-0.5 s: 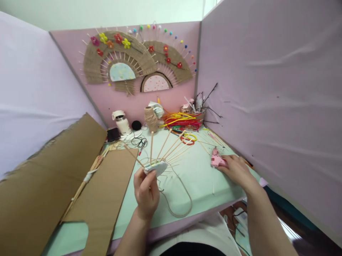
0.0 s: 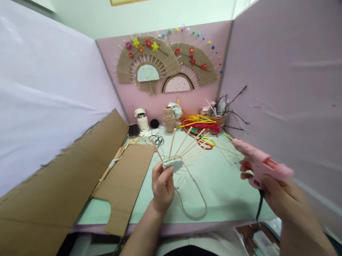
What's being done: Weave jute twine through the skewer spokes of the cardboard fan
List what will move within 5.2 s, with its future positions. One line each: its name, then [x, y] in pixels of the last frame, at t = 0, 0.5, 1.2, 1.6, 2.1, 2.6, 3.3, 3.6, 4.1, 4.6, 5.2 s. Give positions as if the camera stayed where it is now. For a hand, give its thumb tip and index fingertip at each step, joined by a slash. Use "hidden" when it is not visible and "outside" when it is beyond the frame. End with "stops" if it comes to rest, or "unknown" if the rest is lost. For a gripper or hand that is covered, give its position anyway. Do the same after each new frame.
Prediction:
pink hot glue gun: [234, 176] [218, 198] [214, 189] [214, 189] [215, 187] [217, 185] [219, 183] [219, 182] [220, 181] [220, 180] [225, 167]
length of jute twine: [202, 201] [195, 220] [196, 221] [196, 222] [196, 221] [198, 221] [199, 219] [200, 219] [201, 219] [201, 218] [203, 206]
left hand: [169, 173]/[171, 168] [169, 176]/[175, 171] [171, 178]/[176, 174] [170, 177]/[176, 172] [171, 177]/[176, 172] [170, 177]/[176, 173] [169, 176]/[175, 173] [169, 176]/[175, 173] [169, 177]/[173, 172] [168, 177]/[173, 172] [165, 175]/[166, 171]

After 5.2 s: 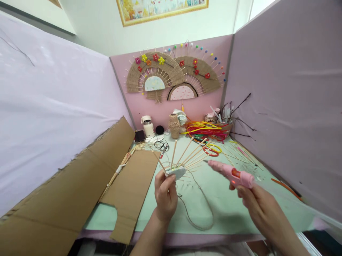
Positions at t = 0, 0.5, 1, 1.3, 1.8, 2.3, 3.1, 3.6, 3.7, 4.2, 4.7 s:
pink hot glue gun: [232, 174] [241, 178] [251, 181] stops
length of jute twine: [211, 215] [210, 204] [188, 201] [205, 214] [200, 206] [199, 204] [185, 196] [183, 198] [183, 198] [189, 192] [189, 195]
left hand: [171, 181]/[173, 177] [175, 176]/[168, 170] [175, 179]/[168, 172] [174, 179]/[168, 172] [175, 180]/[166, 174] [172, 179]/[163, 174] [176, 182]/[167, 175] [178, 183]/[172, 176] [178, 183]/[172, 175] [178, 182]/[169, 175] [176, 182]/[166, 175]

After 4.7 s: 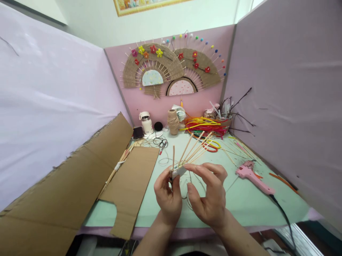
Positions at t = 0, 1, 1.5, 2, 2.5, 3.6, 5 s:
cardboard fan with bare skewer spokes: [179, 171] [171, 163] [174, 162] [178, 166] [178, 166] [177, 167] [180, 175]
pink hot glue gun: [252, 177] [252, 177] [252, 177] [252, 177] [252, 177] [252, 177] [227, 184]
left hand: [176, 179]/[166, 172] [168, 169]/[157, 164] [175, 164]/[169, 159] [182, 167]/[179, 160] [183, 166]/[180, 161] [183, 167]/[180, 163] [189, 175]/[184, 167]
right hand: [191, 182]/[194, 167] [201, 168]/[209, 162] [191, 164]/[193, 158] [189, 166]/[187, 162] [193, 164]/[192, 164] [227, 171]/[224, 165] [235, 191]/[221, 194]

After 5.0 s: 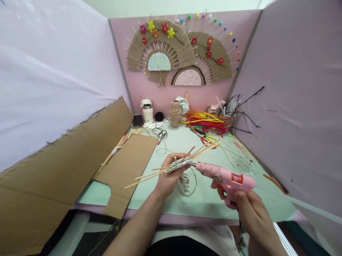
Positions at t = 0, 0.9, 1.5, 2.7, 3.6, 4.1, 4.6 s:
pink hot glue gun: [227, 178] [223, 177] [223, 176] [227, 173] [226, 171] stops
right hand: [233, 186]/[216, 187] [228, 184]/[213, 188] [228, 185]/[215, 190] [231, 181]/[220, 188] [232, 177]/[221, 186] [229, 176]/[222, 185] [230, 175]/[222, 187]

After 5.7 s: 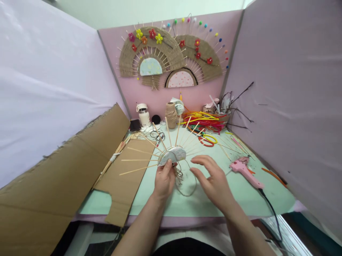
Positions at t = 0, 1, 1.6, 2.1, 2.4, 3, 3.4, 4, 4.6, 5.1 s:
length of jute twine: [181, 181] [199, 176] [199, 177] [199, 179] [188, 184] [178, 173] [178, 174] [179, 173] [178, 174] [180, 177]
left hand: [170, 157]/[170, 154] [174, 160]/[175, 154] [174, 160]/[174, 154] [174, 159]/[173, 154] [174, 158]/[173, 155] [175, 162]/[175, 156] stops
right hand: [193, 166]/[192, 162] [192, 146]/[190, 149] [191, 149]/[191, 153] [190, 151]/[189, 155] [196, 152]/[193, 150] [183, 165]/[177, 157] [182, 165]/[176, 157] [185, 164]/[181, 156] [186, 164]/[181, 156] [187, 164]/[184, 156]

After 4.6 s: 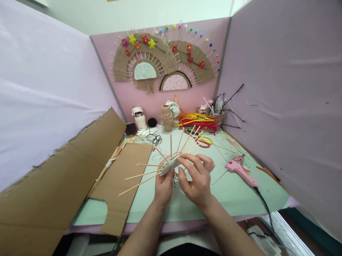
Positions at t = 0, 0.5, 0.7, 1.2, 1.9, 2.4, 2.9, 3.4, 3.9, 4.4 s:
cardboard fan with bare skewer spokes: [170, 164] [171, 164] [172, 164] [172, 165] [172, 160] [169, 159] [168, 158] [164, 157] [163, 151] [167, 151]
length of jute twine: [175, 178] [177, 180] [178, 181] [176, 182] [183, 183] [178, 184] [177, 181] [177, 176] [176, 165] [177, 167]
left hand: [173, 166]/[171, 157] [173, 166]/[171, 157] [174, 166]/[172, 157] [175, 167]/[173, 157] [172, 163]/[171, 159] [168, 160]/[164, 156] [168, 160]/[166, 157] [163, 159]/[163, 161] [163, 158]/[163, 161] [165, 158]/[167, 161]
right hand: [182, 167]/[178, 160] [183, 167]/[180, 159] [184, 170]/[181, 162] [181, 172]/[176, 163] [194, 170]/[189, 164] [189, 169]/[186, 165] [180, 172]/[179, 166] [178, 183]/[177, 175] [178, 184]/[176, 182] [177, 186]/[174, 187]

